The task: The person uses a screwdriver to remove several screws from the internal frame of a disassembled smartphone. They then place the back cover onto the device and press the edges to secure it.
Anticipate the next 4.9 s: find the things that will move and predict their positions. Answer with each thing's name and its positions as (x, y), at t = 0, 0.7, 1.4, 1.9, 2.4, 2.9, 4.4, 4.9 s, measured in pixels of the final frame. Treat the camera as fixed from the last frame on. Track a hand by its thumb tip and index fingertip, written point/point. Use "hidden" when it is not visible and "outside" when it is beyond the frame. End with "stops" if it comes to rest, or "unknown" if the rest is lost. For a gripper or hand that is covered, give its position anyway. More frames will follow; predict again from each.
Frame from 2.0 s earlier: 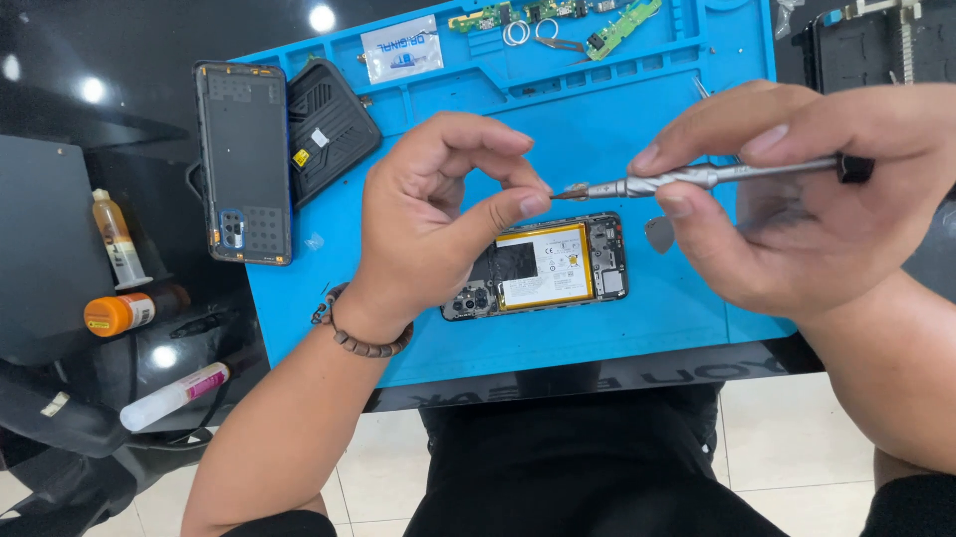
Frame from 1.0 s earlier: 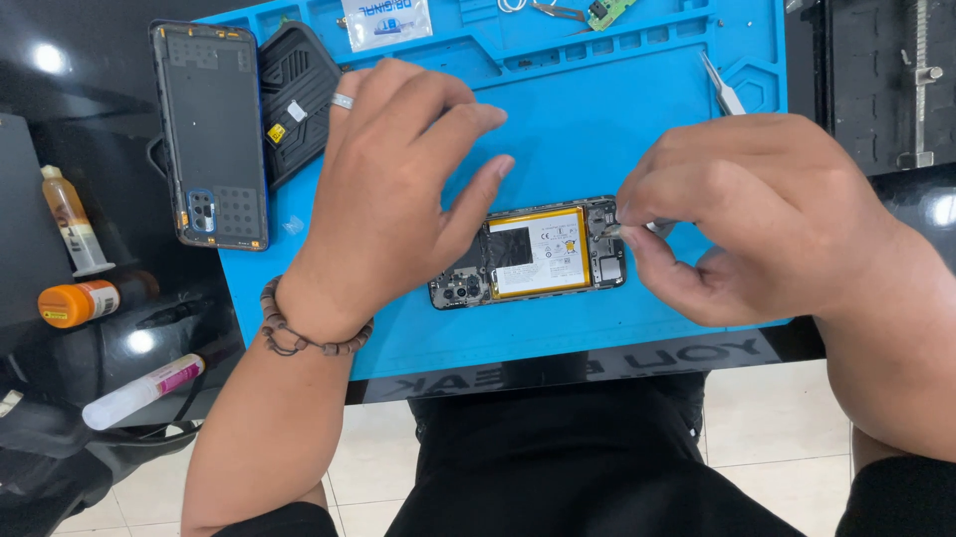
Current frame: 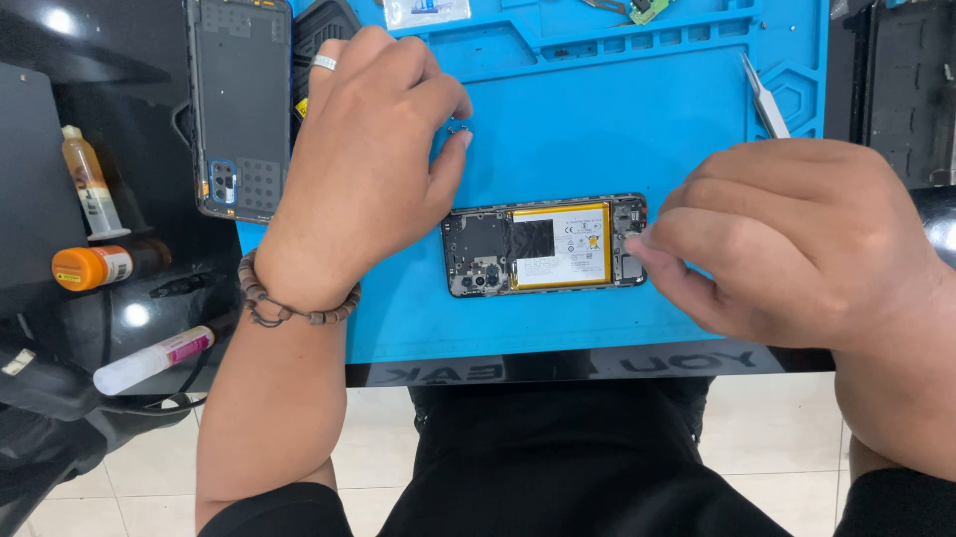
silver precision screwdriver: (651, 240) (669, 246) (649, 241) (673, 246) (662, 243) (661, 237) (685, 218) (699, 205)
left hand: (470, 127)/(466, 109) (472, 128)/(464, 107) (469, 124)/(455, 103) (459, 116)/(439, 100) (447, 112)/(427, 97) (442, 119)/(438, 116) (478, 109)/(466, 119) (534, 148)/(534, 109)
right hand: (644, 249)/(670, 231) (622, 253)/(675, 228) (667, 241)/(673, 233) (615, 250)/(685, 233) (614, 270)/(679, 230) (654, 251)/(658, 210) (645, 243)/(665, 191) (653, 207)/(683, 179)

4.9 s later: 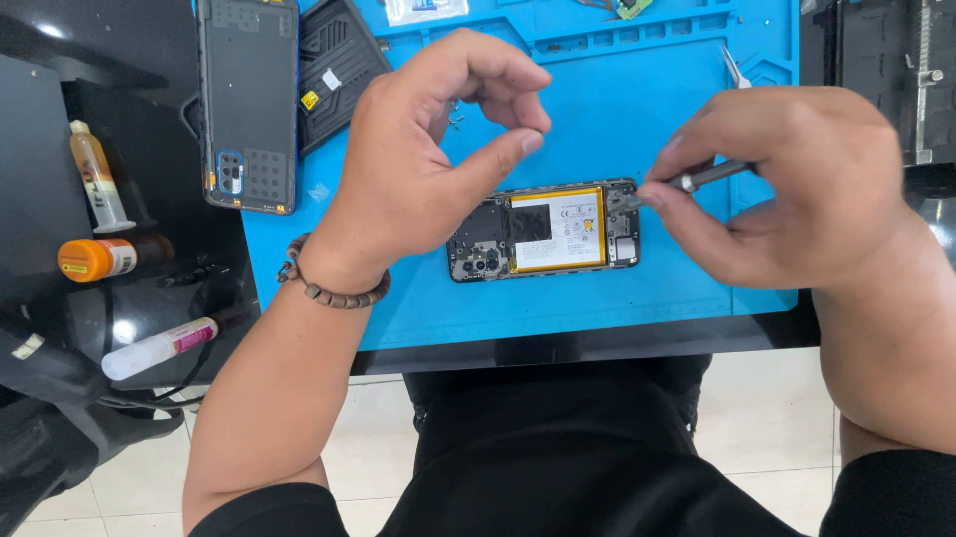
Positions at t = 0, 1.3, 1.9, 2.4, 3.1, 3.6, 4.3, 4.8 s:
silver precision screwdriver: (690, 180) (751, 163) (650, 220) (644, 219) hidden hidden (627, 231) (636, 234)
left hand: (537, 125)/(538, 87) (594, 188)/(597, 99) (506, 73)/(487, 38) (508, 73)/(486, 50) (499, 77)/(473, 62) (499, 79)/(474, 63) (499, 85)/(474, 66) (429, 93)/(431, 78)
right hand: (647, 185)/(675, 156) (695, 172)/(809, 151) (651, 218)/(680, 205) (643, 216)/(670, 207) (610, 249)/(662, 219) (656, 268)/(634, 236) (636, 283)/(647, 218) (641, 256)/(659, 233)

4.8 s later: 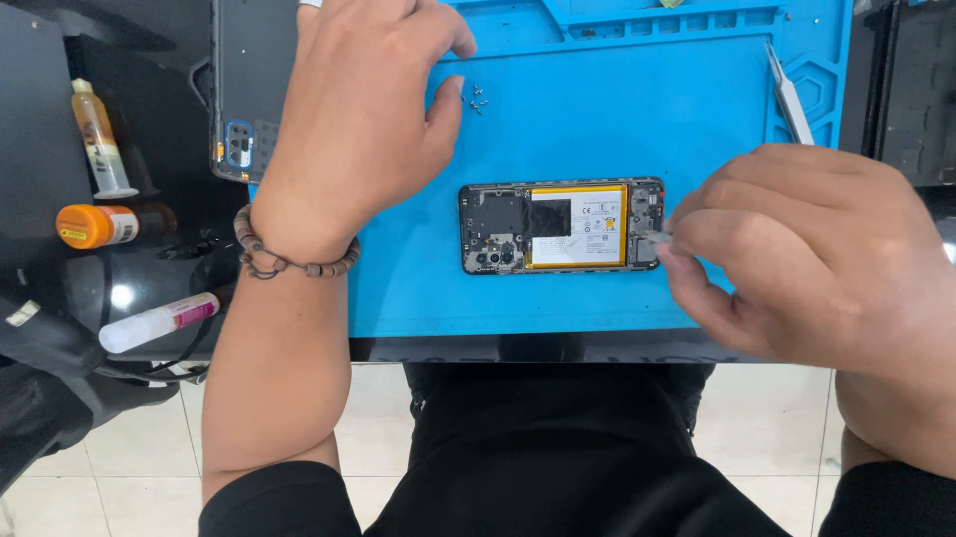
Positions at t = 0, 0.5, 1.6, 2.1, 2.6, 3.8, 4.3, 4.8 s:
silver precision screwdriver: (662, 237) (687, 238) (663, 235) (675, 234) (659, 233) (670, 233) (685, 230) (798, 134)
left hand: (452, 73)/(455, 56) (481, 102)/(466, 106) (484, 92)/(472, 106) (492, 95)/(505, 102) (498, 83)/(524, 101) (488, 86)/(525, 78) (532, 97)/(559, 83) (588, 145)/(602, 69)
right hand: (666, 261)/(686, 238) (638, 268)/(700, 226) (633, 268)/(704, 239) (654, 253)/(682, 213) (646, 250)/(682, 223) (660, 256)/(666, 209) (654, 239)/(674, 206) (778, 139)/(904, 121)

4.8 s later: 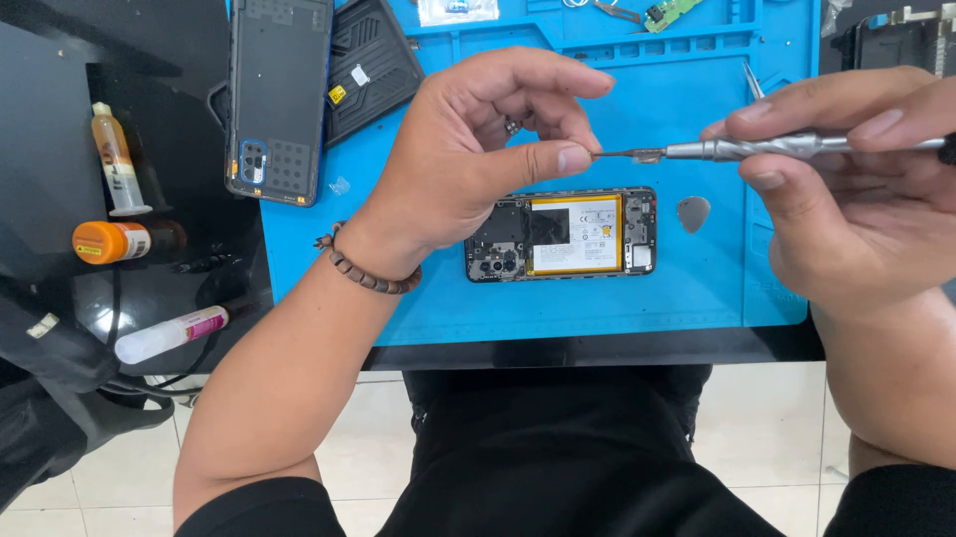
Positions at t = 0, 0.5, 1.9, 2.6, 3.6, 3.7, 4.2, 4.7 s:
silver precision screwdriver: (777, 146) (757, 159) (569, 183) (545, 186) stops
left hand: (587, 158)/(599, 90) (588, 154)/(598, 101) (499, 198)/(486, 139) (446, 124)/(451, 119) (479, 102)/(466, 114) (476, 97)/(461, 112) (478, 108)/(494, 100) (501, 110)/(509, 82)
right hand: (759, 151)/(868, 133) (709, 172)/(816, 163) (548, 190)/(546, 163) (535, 184)/(533, 171) (526, 196)/(521, 169) (527, 184)/(542, 174) (496, 216)/(533, 170) (517, 186)/(549, 172)

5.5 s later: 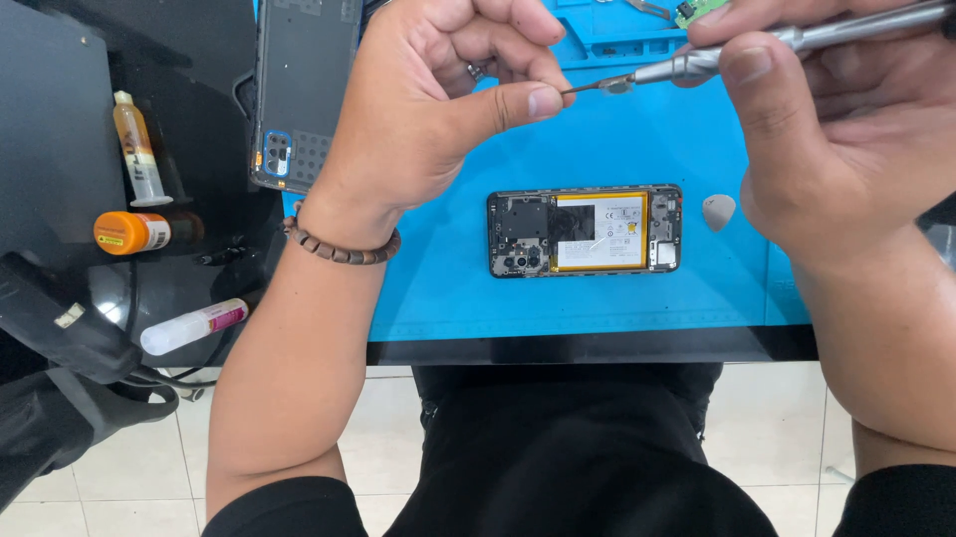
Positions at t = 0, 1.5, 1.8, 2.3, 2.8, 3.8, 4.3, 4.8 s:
silver precision screwdriver: (769, 45) (532, 248) (524, 252) hidden hidden hidden (595, 243) (626, 241)
left hand: (558, 99)/(547, 42) (514, 231)/(500, 131) (509, 232)/(496, 126) (492, 192)/(496, 124) (477, 98)/(461, 90) unknown
right hand: (744, 28)/(712, 37) (509, 258)/(525, 225) (503, 264)/(515, 235) (453, 312)/(478, 263) (465, 298)/(481, 292) (465, 280)/(470, 267) (538, 253)/(610, 196) (591, 240)/(681, 207)

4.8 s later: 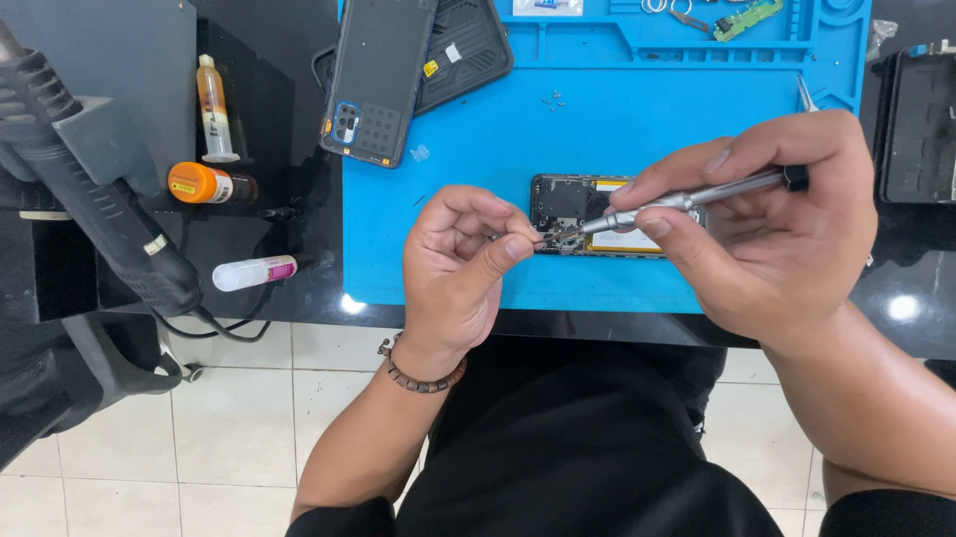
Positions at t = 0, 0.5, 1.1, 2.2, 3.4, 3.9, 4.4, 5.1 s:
silver precision screwdriver: (680, 201) (658, 228) (597, 237) hidden hidden (705, 197) (712, 214) (697, 218)
left hand: (526, 241)/(503, 213) (522, 236)/(494, 214) (534, 283)/(528, 250) (517, 244)/(512, 221) (526, 89)/(524, 104) (533, 214)/(521, 166) (538, 227)/(527, 187) (561, 234)/(541, 193)
right hand: (646, 201)/(734, 170) (628, 248)/(694, 222) (581, 245)/(597, 220) (539, 271)/(551, 259) (532, 270)/(545, 241) (676, 190)/(771, 166) (689, 219)/(774, 195) (667, 227)/(741, 211)

